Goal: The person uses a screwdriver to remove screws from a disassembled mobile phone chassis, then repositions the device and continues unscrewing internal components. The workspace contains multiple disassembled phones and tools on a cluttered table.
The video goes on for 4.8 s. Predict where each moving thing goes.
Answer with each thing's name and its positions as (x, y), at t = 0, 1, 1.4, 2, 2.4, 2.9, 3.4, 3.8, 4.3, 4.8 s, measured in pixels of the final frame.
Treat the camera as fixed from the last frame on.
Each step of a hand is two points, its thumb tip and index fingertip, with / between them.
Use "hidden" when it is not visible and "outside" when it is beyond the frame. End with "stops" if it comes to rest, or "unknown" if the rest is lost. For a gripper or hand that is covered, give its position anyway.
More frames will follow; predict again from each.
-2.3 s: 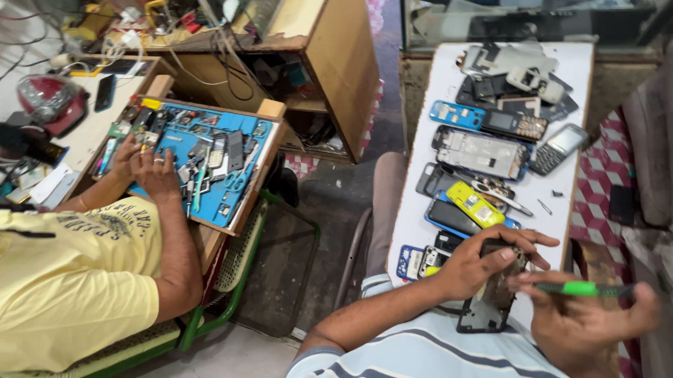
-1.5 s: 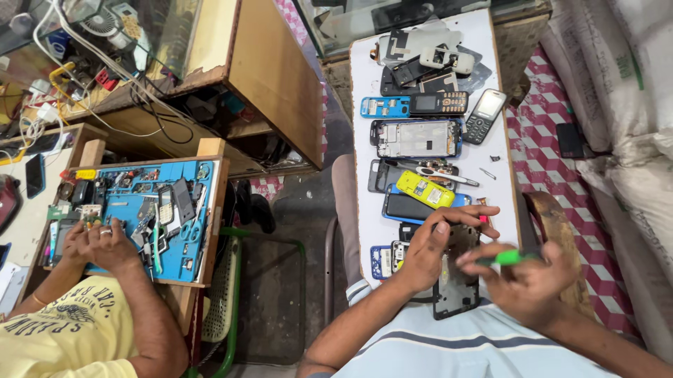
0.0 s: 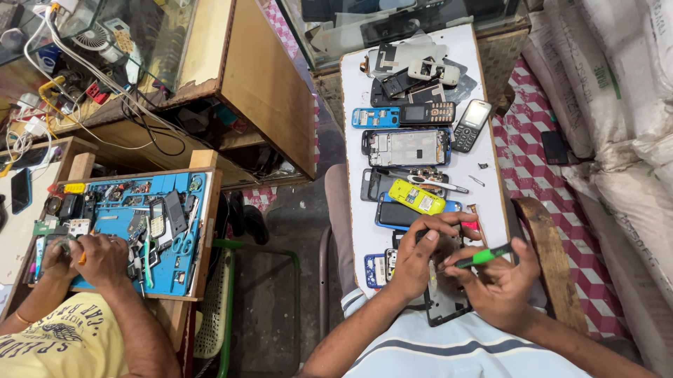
green and black screwdriver: (481, 257) (483, 257) (467, 262) (478, 260) (484, 254) (482, 257) (478, 264) (491, 257) (492, 261) (486, 269)
black phone chassis with metal plate: (445, 276) (442, 273) (435, 267) (438, 265) (436, 280) stops
left hand: (433, 232)/(452, 234) (414, 229)/(445, 233) (399, 224)/(443, 231) (405, 228)/(443, 236) (409, 230)/(447, 243) (407, 226)/(442, 239) (407, 223)/(441, 236) (411, 229)/(445, 243) stops
right hand: (457, 273)/(508, 241) (454, 270)/(511, 242) (446, 273)/(493, 246) (452, 270)/(504, 250) (457, 262)/(515, 240) (457, 267)/(508, 243) (456, 273)/(500, 250) (460, 260)/(520, 242) (460, 265)/(519, 249) (459, 272)/(512, 259)

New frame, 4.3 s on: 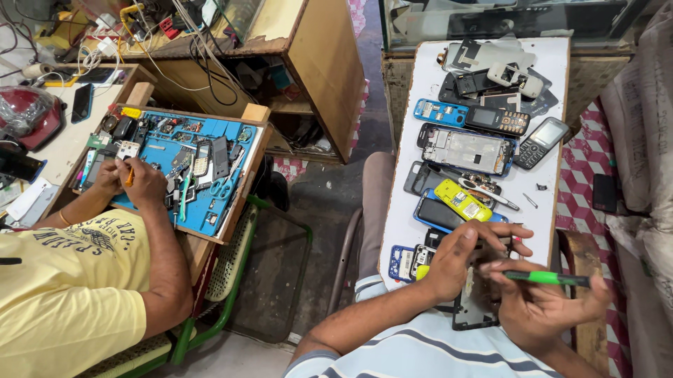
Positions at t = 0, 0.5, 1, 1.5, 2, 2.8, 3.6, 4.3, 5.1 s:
green and black screwdriver: (539, 277) (529, 284) (526, 284) (532, 268) (542, 253) (550, 243) (537, 247) (526, 252) (510, 253)
black phone chassis with metal plate: (482, 283) (480, 284) (477, 284) (481, 273) (485, 265) (487, 269) (478, 261) stops
left hand: (467, 229)/(497, 251) (466, 230)/(494, 248) (463, 230)/(489, 246) (455, 229)/(487, 243) (449, 217)/(484, 233) (463, 217)/(496, 231) (466, 218)/(503, 228) (465, 217)/(501, 229) (460, 213)/(497, 230)
right hand: (500, 275)/(576, 272) (497, 282)/(564, 280) (491, 283)/(555, 278) (493, 270)/(577, 260) (503, 257)/(591, 242) (583, 226)/(527, 268) (566, 235)/(508, 272) (554, 238)/(503, 276) (536, 240)/(486, 277)

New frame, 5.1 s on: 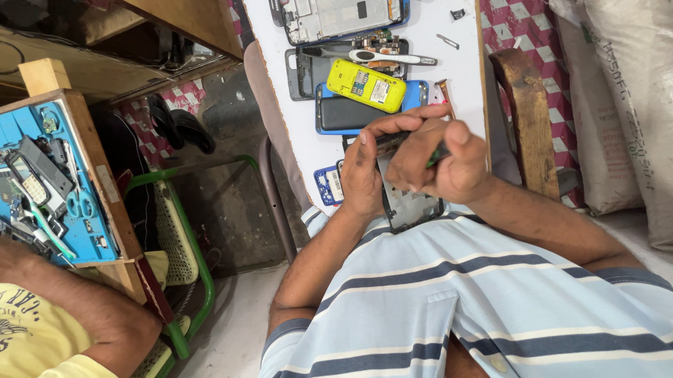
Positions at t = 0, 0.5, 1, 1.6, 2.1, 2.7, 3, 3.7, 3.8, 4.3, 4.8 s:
green and black screwdriver: (436, 155) (471, 131) (457, 141) (441, 145) (435, 146) (441, 145) (449, 137) (440, 136) (440, 135) (451, 140) (456, 132)
left hand: (359, 131)/(417, 126) (362, 127)/(416, 126) (367, 125)/(423, 122) (366, 124)/(426, 115) (363, 121)/(422, 114) (358, 116)/(411, 116) (361, 121)/(415, 122) (363, 120)/(416, 110) (362, 118)/(415, 109) (366, 119)/(420, 112) (359, 121)/(409, 117)
right hand: (461, 131)/(421, 190) (541, 97)/(455, 163) (511, 116)/(435, 173) (481, 123)/(425, 173) (468, 128)/(421, 176) (476, 119)/(423, 176) (492, 114)/(428, 168) (474, 106)/(423, 161) (475, 105)/(419, 151) (496, 111)/(433, 166) (502, 99)/(439, 159)

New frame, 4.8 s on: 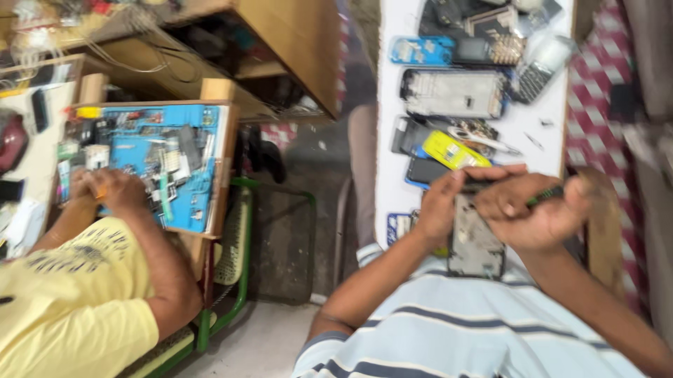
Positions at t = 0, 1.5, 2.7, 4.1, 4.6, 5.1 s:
green and black screwdriver: (538, 198) (521, 196) (532, 198) (540, 196) (530, 202) (534, 201)
left hand: (459, 166)/(499, 177) (469, 173)/(501, 181) (472, 173)/(503, 182) (481, 178)/(507, 184) stops
right hand: (586, 181)/(517, 217) (564, 178)/(503, 203) (582, 184)/(511, 206) (589, 180)/(520, 207) (580, 184)/(512, 208) (577, 189)/(511, 213)

